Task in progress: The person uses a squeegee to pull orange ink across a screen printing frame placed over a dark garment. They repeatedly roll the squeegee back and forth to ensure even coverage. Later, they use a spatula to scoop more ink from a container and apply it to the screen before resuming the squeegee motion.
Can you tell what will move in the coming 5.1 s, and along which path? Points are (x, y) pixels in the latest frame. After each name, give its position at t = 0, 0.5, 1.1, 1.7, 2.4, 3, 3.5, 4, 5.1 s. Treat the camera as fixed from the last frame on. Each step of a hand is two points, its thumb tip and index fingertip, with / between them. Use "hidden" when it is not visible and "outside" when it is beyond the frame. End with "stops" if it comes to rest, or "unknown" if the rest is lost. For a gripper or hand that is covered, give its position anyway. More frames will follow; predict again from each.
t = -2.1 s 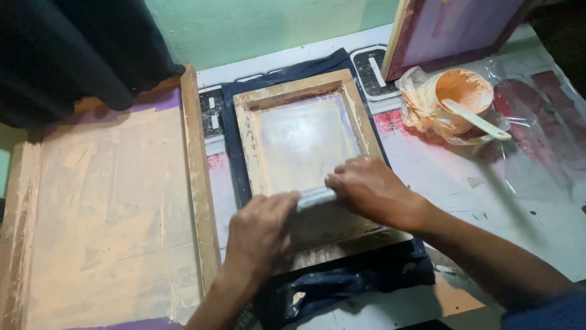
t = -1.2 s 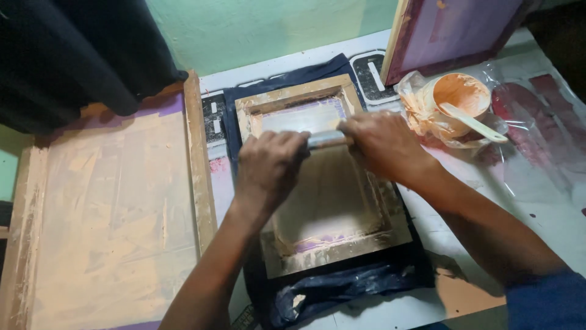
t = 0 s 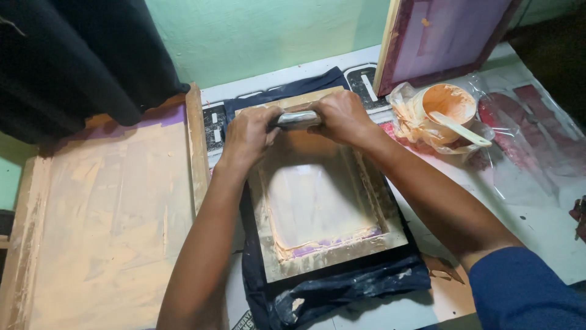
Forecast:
metal-handled squeegee: (299, 120) (322, 228) (319, 170) (311, 132) (313, 143) (308, 116) (344, 232) (316, 169) (343, 229)
left hand: (277, 133)/(279, 117) (292, 260)/(302, 227) (302, 191)/(301, 182) (286, 150)/(294, 133) (291, 158)/(292, 150) (282, 136)/(289, 118) (313, 244)/(319, 235) (297, 193)/(296, 183) (320, 240)/(318, 232)
right hand: (311, 132)/(317, 118) (342, 224)/(343, 218) (340, 168)/(339, 163) (330, 141)/(334, 127) (333, 151)/(333, 142) (330, 127)/(332, 112) (381, 228)/(368, 226) (336, 168)/(338, 164) (387, 228)/(375, 226)

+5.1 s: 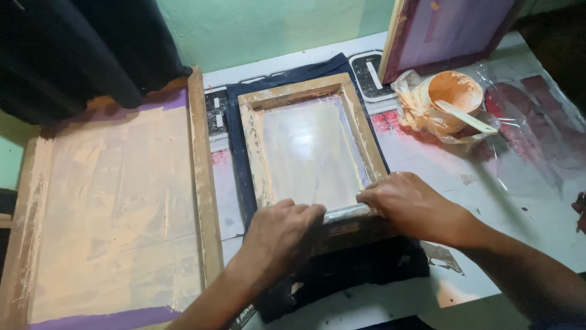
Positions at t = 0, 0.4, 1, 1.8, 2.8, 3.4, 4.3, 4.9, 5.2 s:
metal-handled squeegee: (343, 215) (316, 151) (308, 97) (338, 190) (305, 185) (324, 150) (307, 108) (340, 212) (321, 132)
left hand: (321, 225)/(318, 217) (294, 180)/(296, 164) (288, 112)/(290, 97) (308, 201)/(314, 182) (279, 205)/(284, 185) (295, 176)/(300, 156) (286, 121)/(289, 108) (317, 234)/(320, 208) (293, 150)/(300, 130)
right hand: (388, 215)/(375, 213) (341, 150)/(341, 148) (331, 109)/(335, 95) (364, 197)/(372, 186) (333, 185)/(332, 179) (341, 156)/(350, 149) (326, 118)/(334, 106) (369, 210)/(379, 208) (341, 137)/(345, 128)

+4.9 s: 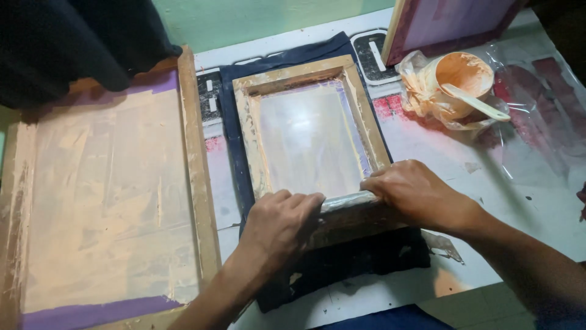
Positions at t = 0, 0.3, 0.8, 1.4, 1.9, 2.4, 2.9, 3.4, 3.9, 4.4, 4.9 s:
metal-handled squeegee: (343, 204) (324, 119) (326, 132) (323, 137) (328, 138) (328, 138) (319, 118) (335, 172) (331, 174) (314, 112) (345, 190)
left hand: (319, 227)/(322, 200) (294, 138)/(303, 118) (299, 146)/(300, 132) (293, 151)/(301, 136) (300, 157)/(303, 143) (301, 154)/(302, 141) (285, 141)/(296, 121) (305, 190)/(312, 171) (300, 204)/(306, 184) (286, 133)/(291, 114) (316, 206)/(318, 191)
right hand: (373, 202)/(384, 200) (346, 125)/(350, 115) (357, 136)/(354, 132) (349, 146)/(355, 134) (347, 138)/(352, 135) (359, 143)/(357, 139) (346, 127)/(352, 116) (358, 176)/(369, 172) (361, 174)/(357, 168) (333, 104)/(350, 113) (367, 202)/(376, 186)

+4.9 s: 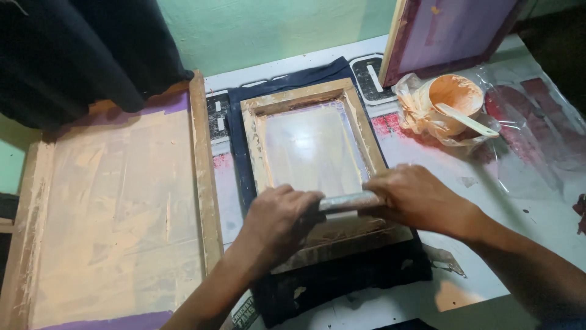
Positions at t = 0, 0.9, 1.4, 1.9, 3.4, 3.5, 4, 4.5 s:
metal-handled squeegee: (345, 204) (308, 106) (342, 222) (295, 117) (344, 237) stops
left hand: (318, 218)/(319, 204) (285, 121)/(288, 104) (307, 240)/(318, 218) (271, 134)/(275, 116) (331, 277)/(327, 246) (332, 284)/(306, 237) (264, 267)/(260, 253) (274, 261)/(266, 256)
right hand: (367, 215)/(375, 199) (333, 115)/(339, 106) (381, 221)/(377, 217) (316, 123)/(318, 113) (377, 273)/(364, 225) (390, 272)/(382, 206) (412, 221)/(405, 215) (406, 227)/(395, 216)

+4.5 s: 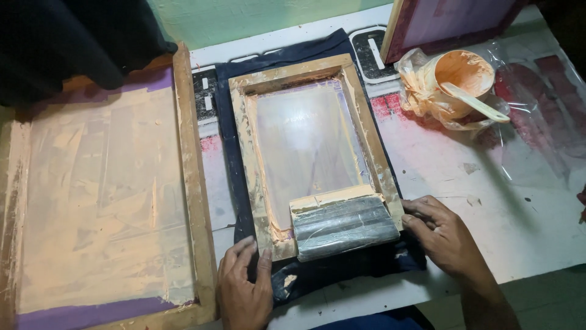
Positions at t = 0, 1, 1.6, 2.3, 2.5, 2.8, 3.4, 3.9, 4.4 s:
metal-handled squeegee: (342, 224) (346, 219) (351, 191) (342, 219) (341, 221) (341, 221) (336, 198) (333, 202) (325, 205)
small wooden printing screen: (314, 156) (320, 155) (323, 145) (318, 153) (316, 156) (316, 156) (310, 133) (311, 140) (306, 144)
left hand: (266, 250)/(259, 243) (310, 226)/(251, 228) (302, 189)/(220, 166) (310, 226)/(251, 223) (311, 230)/(256, 221) (312, 232)/(253, 219) (306, 211)/(243, 198) (298, 208)/(235, 192) (316, 237)/(303, 203)
right hand: (405, 216)/(394, 204) (393, 217)/(411, 207) (409, 168)/(429, 189) (389, 216)/(406, 207) (386, 219)/(405, 211) (385, 220)/(404, 212) (379, 198)/(400, 189) (389, 202)/(389, 190) (355, 229)/(337, 195)

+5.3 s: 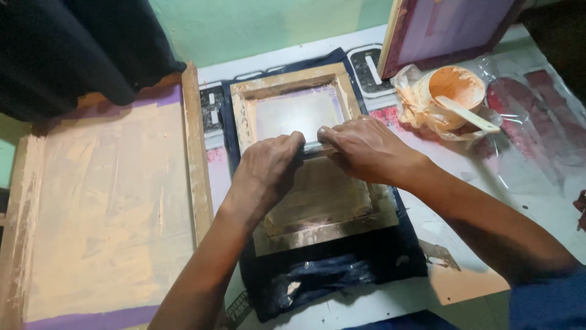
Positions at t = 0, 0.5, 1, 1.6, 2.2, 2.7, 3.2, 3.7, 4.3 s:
metal-handled squeegee: (313, 149) (327, 207) (310, 106) (312, 116) (310, 128) (328, 188) (315, 154) (309, 121) (308, 120)
left hand: (292, 159)/(296, 152) (313, 220)/(318, 206) (286, 119)/(294, 109) (285, 130)/(292, 119) (287, 146)/(296, 129) (308, 201)/(313, 185) (294, 173)/(302, 158) (288, 139)/(291, 122) (290, 135)/(293, 132)
right hand: (331, 152)/(324, 143) (342, 196)/(345, 205) (328, 122)/(338, 112) (335, 127)/(327, 113) (324, 141)/(333, 130) (346, 195)/(348, 189) (341, 154)/(335, 154) (324, 134)/(327, 119) (325, 125)/(324, 116)

